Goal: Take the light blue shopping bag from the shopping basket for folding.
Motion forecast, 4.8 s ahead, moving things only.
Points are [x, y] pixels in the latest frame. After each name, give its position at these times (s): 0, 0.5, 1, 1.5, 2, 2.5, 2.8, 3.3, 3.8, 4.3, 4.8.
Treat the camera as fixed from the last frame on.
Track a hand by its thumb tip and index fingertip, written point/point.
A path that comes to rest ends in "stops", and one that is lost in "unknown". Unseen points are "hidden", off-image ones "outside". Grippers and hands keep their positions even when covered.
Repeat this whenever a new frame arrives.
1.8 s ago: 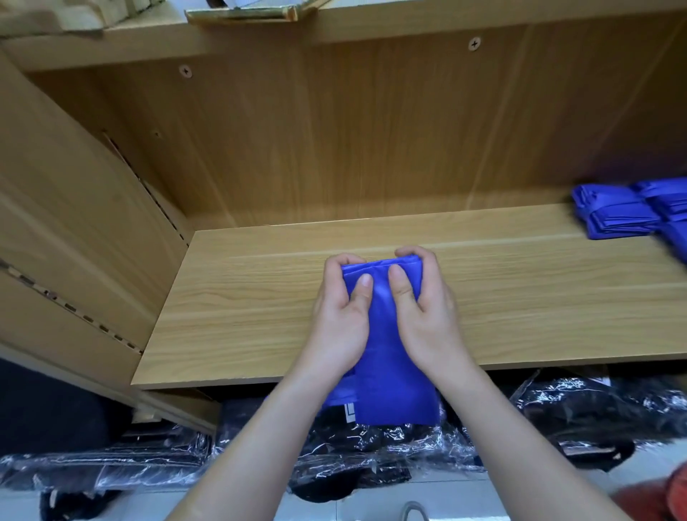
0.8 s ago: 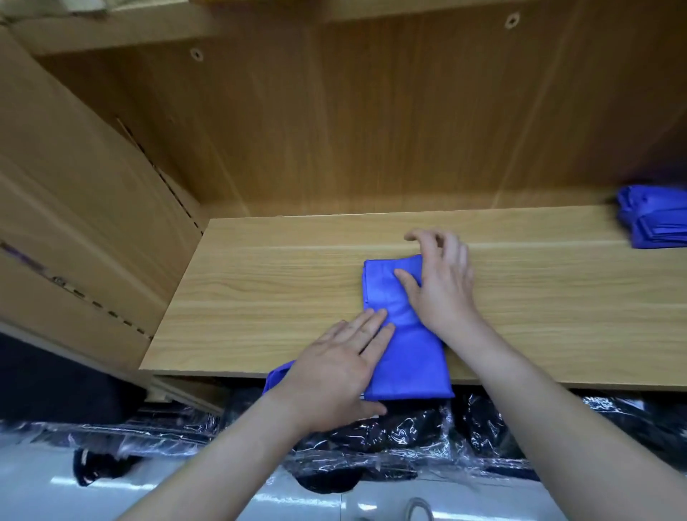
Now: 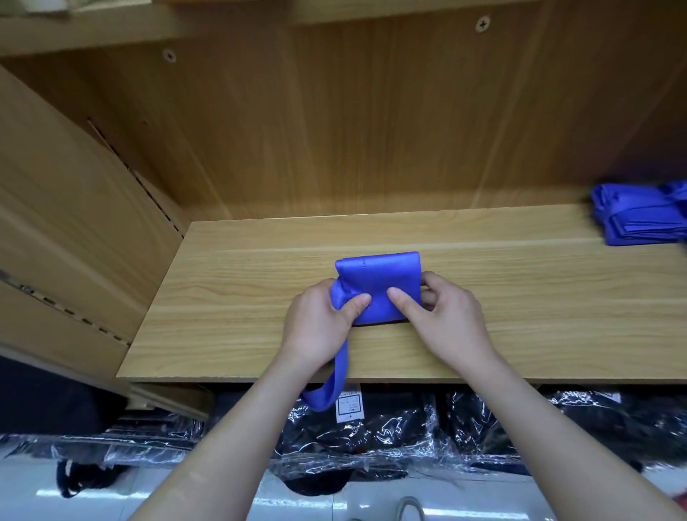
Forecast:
dark blue shopping bag: [378, 288] [377, 294] [387, 306] [385, 323] [397, 341] [432, 335] [433, 327] [472, 323] [435, 376] [394, 382] [421, 396]
left hand: [365, 293]/[353, 303] [372, 306]/[352, 255] [372, 310]/[376, 264] [370, 287]/[378, 282] [392, 321]/[388, 305] [345, 372]/[357, 304] [315, 348]/[347, 309] [311, 389]/[304, 392] [274, 387]/[343, 365] [371, 361]/[360, 270] [295, 316]/[308, 270]
right hand: [390, 287]/[404, 291] [394, 275]/[416, 300] [375, 310]/[397, 288] [381, 317]/[396, 295] [393, 338]/[411, 326] [416, 346]/[438, 330] [426, 343]/[433, 322] [458, 316]/[481, 306] [423, 349]/[421, 333] [373, 370]/[322, 325] [372, 354]/[367, 369]

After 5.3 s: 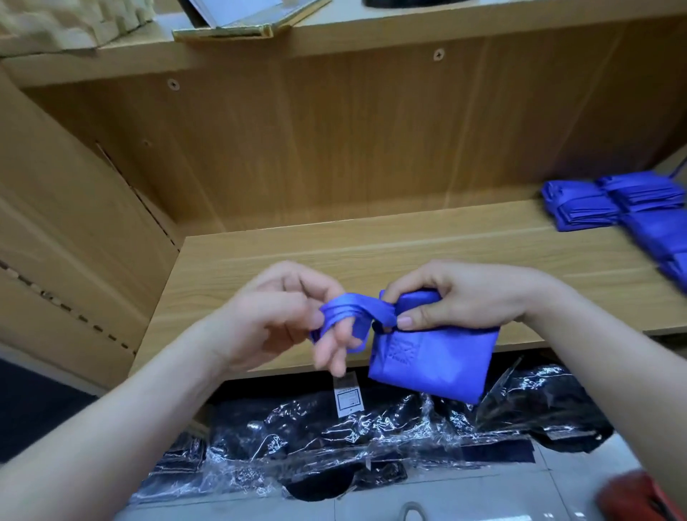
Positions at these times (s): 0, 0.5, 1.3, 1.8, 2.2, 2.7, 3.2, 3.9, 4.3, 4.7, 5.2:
dark blue shopping bag: [433, 350] [428, 366] [416, 357] [437, 347] [404, 300] [393, 280] [388, 274] [378, 279] [368, 266] [380, 270] [396, 290]
left hand: [328, 331]/[352, 344] [348, 308]/[377, 256] [342, 337]/[344, 303] [354, 331]/[333, 320] [407, 349]/[376, 305] [371, 299]/[354, 299] [377, 333]/[384, 307] [367, 276]/[348, 266] [369, 268]/[369, 267] [366, 290]/[366, 290] [368, 298]/[380, 245]
right hand: [395, 321]/[385, 328] [396, 337]/[369, 323] [392, 334]/[369, 311] [419, 323]/[394, 285] [410, 263]/[394, 241] [389, 281]/[409, 257] [393, 277]/[401, 250] [377, 255]/[395, 250] [366, 265]/[369, 254] [402, 250]/[411, 258] [390, 273]/[387, 262]

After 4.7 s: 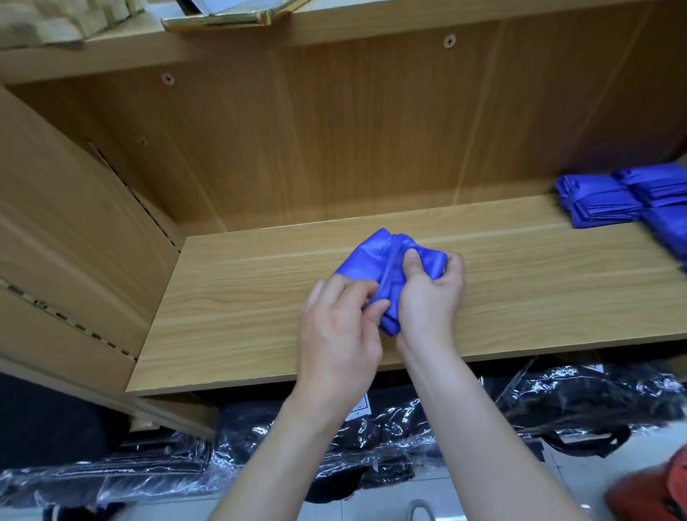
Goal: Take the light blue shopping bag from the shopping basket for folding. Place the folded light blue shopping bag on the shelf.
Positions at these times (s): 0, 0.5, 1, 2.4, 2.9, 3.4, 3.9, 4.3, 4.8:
dark blue shopping bag: [389, 274] [407, 297] [386, 276] [449, 346] [587, 339] [627, 263] [654, 235] [660, 230] outside
left hand: [374, 296]/[373, 296] [377, 305]/[389, 249] [393, 266]/[368, 260] [449, 321]/[429, 289] [547, 344]/[530, 292] [598, 269]/[568, 233] [645, 261]/[630, 233] [647, 250]/[634, 222] outside
right hand: [411, 252]/[420, 261] [399, 277]/[396, 266] [406, 242]/[400, 279] [458, 380]/[467, 292] [600, 304]/[607, 293] outside outside outside outside

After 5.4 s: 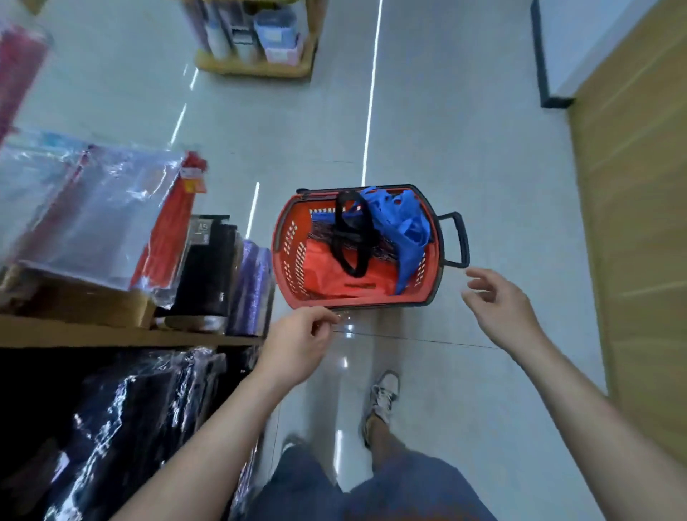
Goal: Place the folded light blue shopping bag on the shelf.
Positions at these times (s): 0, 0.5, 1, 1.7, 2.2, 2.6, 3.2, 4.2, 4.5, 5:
light blue shopping bag: [408, 245] [408, 245] [409, 234] [427, 144] [465, 57] [414, 63] [465, 26] [333, 265] outside hidden
left hand: [325, 323]/[340, 322] [366, 246]/[373, 246] [406, 249]/[411, 233] [418, 66]/[411, 76] [458, 52]/outside [392, 37]/[397, 43] [381, 123]/[414, 80] [120, 396]/[128, 400] outside unknown
right hand: [461, 290]/[460, 274] [426, 248]/[431, 227] [418, 242]/[416, 243] [417, 177]/[467, 113] [515, 41]/[511, 42] outside/[528, 58] [563, 3]/outside outside/[389, 14] [293, 274]/[235, 247] unknown

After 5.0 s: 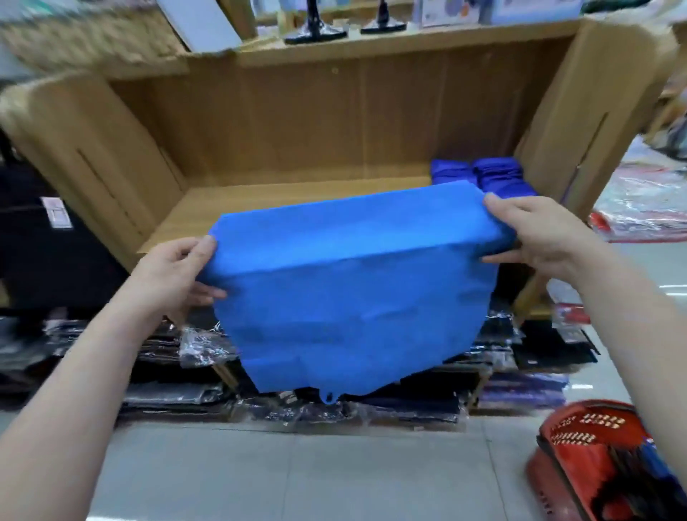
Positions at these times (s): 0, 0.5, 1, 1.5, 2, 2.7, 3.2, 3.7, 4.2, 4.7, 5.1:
light blue shopping bag: [360, 285] [273, 69] [319, 198] [315, 198] [299, 196] [300, 206] [295, 209] [287, 203] [293, 218] [293, 220] [286, 215]
left hand: [213, 234]/[223, 252] [143, 172]/[143, 138] [228, 238]/[242, 223] [263, 256]/[269, 225] [232, 233]/[234, 226] [239, 233]/[243, 228] [223, 258]/[237, 230] [218, 239]/[224, 231] [225, 222]/[211, 239] [230, 228]/[238, 222] [228, 248]/[239, 225]
right hand: [485, 192]/[476, 215] [395, 91]/[393, 78] [366, 229]/[369, 207] [338, 246]/[333, 217] [354, 212]/[361, 224] [366, 237]/[350, 230] [345, 247]/[339, 232] [346, 206]/[351, 217] [373, 220]/[377, 226] [367, 228]/[357, 211] [327, 234]/[339, 215]

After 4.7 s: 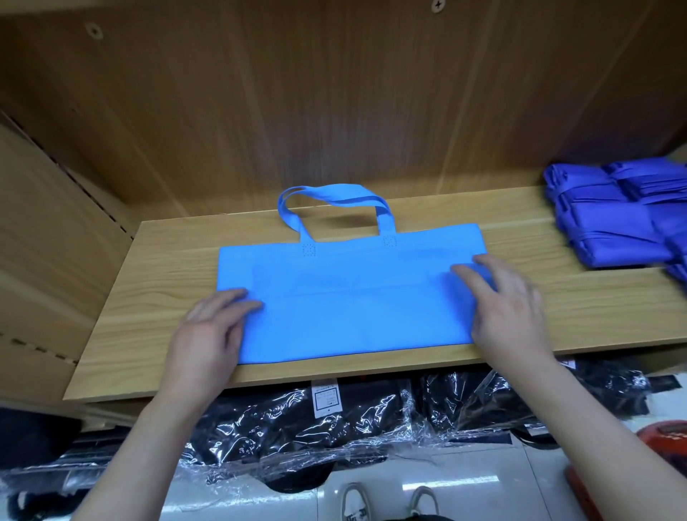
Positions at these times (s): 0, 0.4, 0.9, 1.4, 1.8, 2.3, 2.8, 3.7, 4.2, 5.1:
light blue shopping bag: [354, 298] [354, 304] [353, 286] [359, 301] [363, 305] [351, 315] [367, 344] [370, 294] [371, 294] [377, 316]
left hand: [243, 320]/[253, 303] [260, 391]/[261, 316] [232, 320]/[229, 323] [235, 310]/[206, 326] [255, 326]/[267, 308] [291, 386]/[297, 368] [305, 391]/[347, 323] [359, 328]/[346, 320] [365, 310]/[336, 242] [369, 321]/[370, 283]
right hand: [487, 310]/[461, 274] [455, 360]/[438, 288] [482, 318]/[470, 301] [478, 279]/[492, 272] [475, 282]/[488, 245] [352, 369]/[349, 300] [379, 360]/[358, 329] [385, 314]/[404, 272] [383, 307]/[398, 263] [387, 306]/[377, 279]

